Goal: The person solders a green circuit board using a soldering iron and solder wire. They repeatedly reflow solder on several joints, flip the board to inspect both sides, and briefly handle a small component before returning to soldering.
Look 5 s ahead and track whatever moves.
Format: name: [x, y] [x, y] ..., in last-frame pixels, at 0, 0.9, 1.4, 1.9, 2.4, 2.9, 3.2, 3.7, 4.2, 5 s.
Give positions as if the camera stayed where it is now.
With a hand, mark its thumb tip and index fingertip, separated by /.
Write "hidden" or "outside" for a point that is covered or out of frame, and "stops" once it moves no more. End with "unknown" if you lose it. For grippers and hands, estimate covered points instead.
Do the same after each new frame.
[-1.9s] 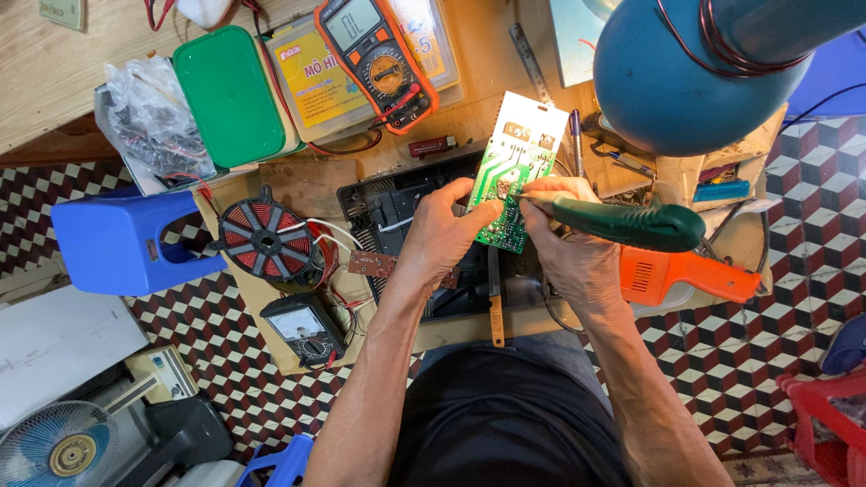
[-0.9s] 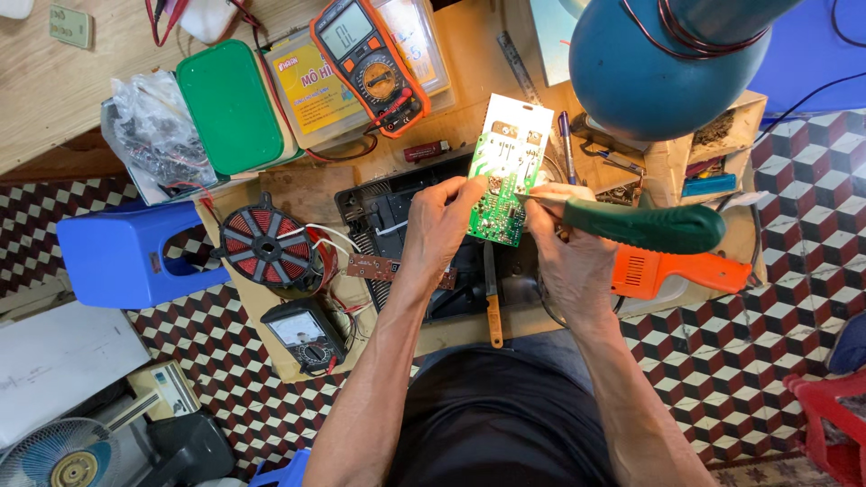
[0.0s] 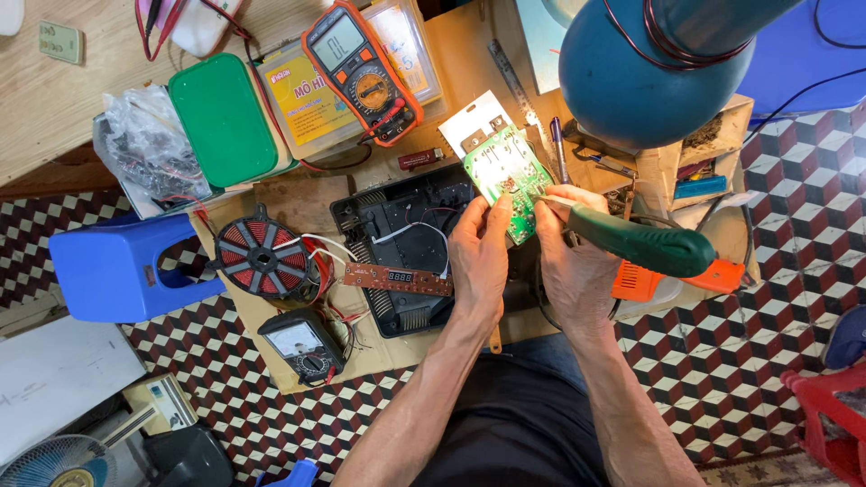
green-handled utility knife: [629, 239] [614, 236] [581, 257] [604, 254] [619, 231] [619, 227] [620, 226] [618, 224] stops
left hand: [505, 202]/[515, 204] [507, 209]/[514, 217] [507, 209]/[511, 223] [507, 210]/[513, 215] [506, 210]/[511, 222] stops
right hand: [539, 209]/[544, 202] [528, 209]/[534, 202] [522, 211]/[526, 204] stops

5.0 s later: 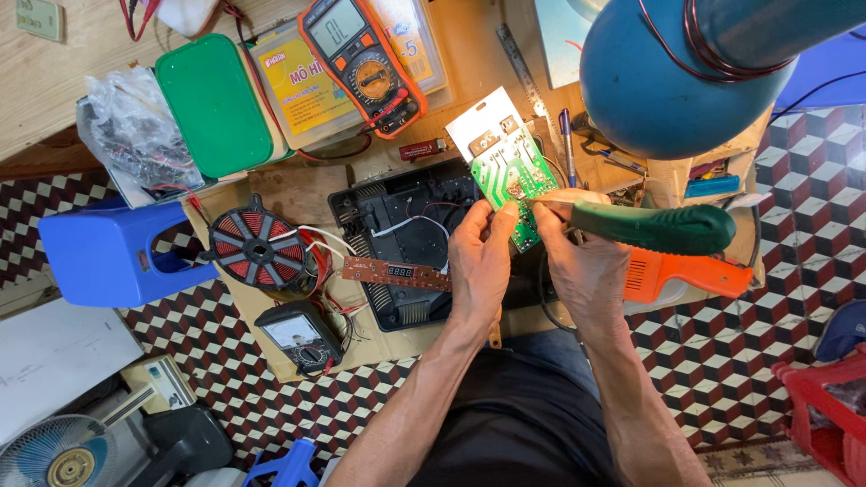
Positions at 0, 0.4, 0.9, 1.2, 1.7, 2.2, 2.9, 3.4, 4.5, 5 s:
green circuit board with heat sink: [502, 164] [501, 163] [502, 163] [503, 164] [501, 164] [504, 164] [528, 183] [523, 183] stops
green-handled utility knife: [637, 225] [644, 226] [634, 228] [641, 227] [623, 238] [627, 239] [653, 248] [615, 242] [627, 228] [617, 237]
left hand: [510, 206]/[520, 219] [508, 208]/[520, 212] [511, 207]/[521, 216] [510, 205]/[520, 214] [509, 205]/[518, 213] [509, 208]/[519, 218] [507, 212]/[520, 212] [499, 210]/[508, 213] [488, 200]/[500, 212] [498, 214]/[504, 211]
right hand: [540, 210]/[544, 206] [545, 205]/[548, 202] [537, 211]/[543, 207] [540, 209]/[544, 205] [528, 218]/[539, 214] [529, 215]/[539, 214] [540, 219]/[552, 205] [523, 223]/[529, 215] [530, 216]/[541, 203] [523, 222]/[535, 205]

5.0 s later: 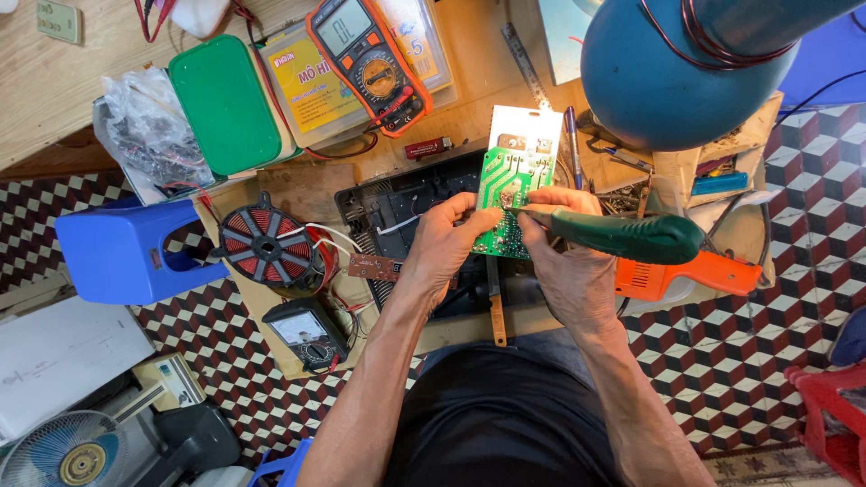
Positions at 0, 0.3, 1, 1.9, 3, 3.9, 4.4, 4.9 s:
green circuit board with heat sink: [517, 180] [516, 181] [516, 188] [582, 201] [604, 199] [625, 200] [617, 200] [615, 199]
green-handled utility knife: [613, 233] [631, 234] [689, 239] hidden hidden hidden hidden hidden
left hand: [496, 212]/[502, 210] [496, 212]/[500, 208] [494, 219]/[505, 208] [556, 238]/[564, 224] [617, 262]/[582, 208] [615, 226]/[601, 194] [610, 223]/[604, 191] [610, 223]/[609, 190]
right hand: [520, 219]/[531, 201] [529, 213]/[536, 203] [594, 238]/[584, 230] [589, 249]/[600, 200] [633, 180]/[592, 163] [673, 186]/[622, 151] [671, 181]/[610, 155] [667, 179]/[611, 154]

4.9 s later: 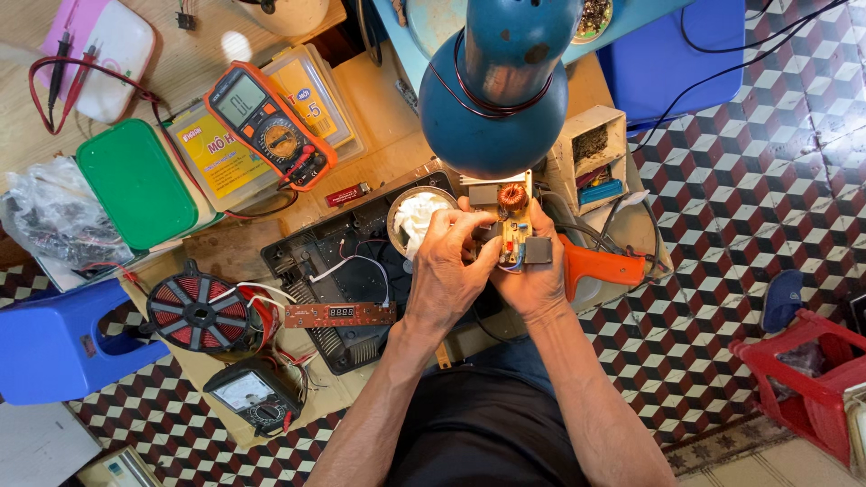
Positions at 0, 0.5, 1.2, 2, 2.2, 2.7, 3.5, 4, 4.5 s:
green circuit board with heat sink: [503, 221] [504, 226] [501, 223] [506, 222] [498, 221] [486, 231] [456, 218] [433, 213] [435, 210]
left hand: [500, 241]/[493, 213] [495, 250]/[465, 214] [479, 247]/[469, 220] [484, 258]/[480, 225] [475, 256]/[475, 224] [509, 296]/[467, 246] [475, 276]/[453, 240] [416, 265]/[422, 247] [418, 263]/[424, 233]
right hand: [539, 197]/[492, 183] [538, 205]/[490, 182] [534, 203]/[483, 183] [534, 195]/[493, 184] [534, 199]/[497, 188] [519, 220]/[482, 203] [466, 235]/[460, 209] [469, 217]/[468, 191] [473, 210]/[474, 193]

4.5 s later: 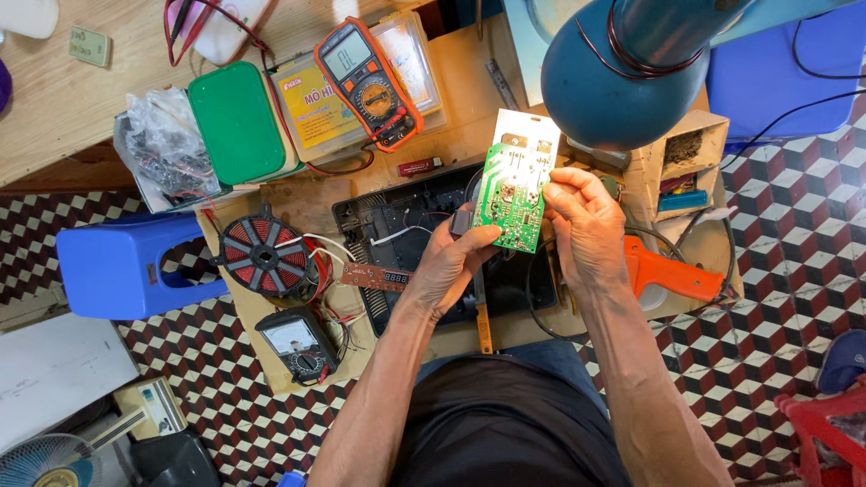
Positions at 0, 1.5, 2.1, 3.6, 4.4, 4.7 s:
green circuit board with heat sink: [514, 181] [520, 186] [553, 201] [576, 218] [577, 214] [570, 213]
left hand: [491, 229]/[497, 203] [502, 221]/[502, 216] [546, 253]/[533, 220] [553, 251]/[543, 210] [543, 247]/[534, 206] [530, 235]/[521, 201]
right hand: [553, 188]/[556, 172] [549, 200]/[562, 180] [553, 210]/[560, 173] [621, 214]/[575, 195] [614, 211]/[572, 195] [612, 212]/[557, 190]

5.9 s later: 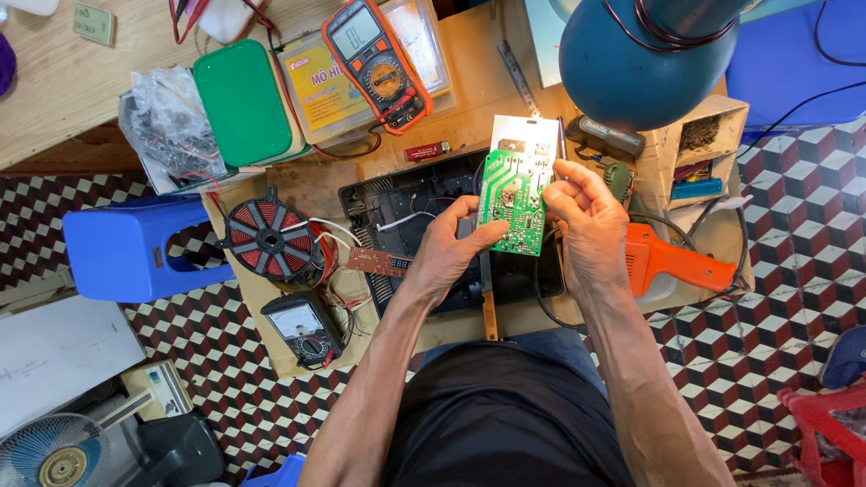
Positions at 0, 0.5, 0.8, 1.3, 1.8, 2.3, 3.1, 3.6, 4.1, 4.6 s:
green circuit board with heat sink: [517, 185] [507, 183] [507, 184] [508, 185] [506, 190] [479, 206] stops
orange-handled flat blade tool: [487, 296] [487, 296] [487, 296] [487, 296] [487, 296] [487, 296] [487, 296] [471, 303] [486, 300] [479, 278]
left hand: [503, 225]/[501, 211] [496, 223]/[496, 213] [492, 215]/[498, 212] [493, 217]/[492, 213] [455, 201]/[464, 193] [522, 239]/[575, 226] [565, 294]/[559, 280] [482, 323]/[452, 322] [495, 329]/[494, 317] [475, 293]/[469, 282]
right hand: [549, 191]/[556, 163] [536, 191]/[546, 160] [535, 190]/[544, 161] [550, 202]/[557, 178] [621, 242]/[608, 272] [615, 392]/[662, 299] [699, 330]/[701, 291] [596, 345]/[585, 321] [568, 327]/[563, 307] [564, 316]/[561, 300]

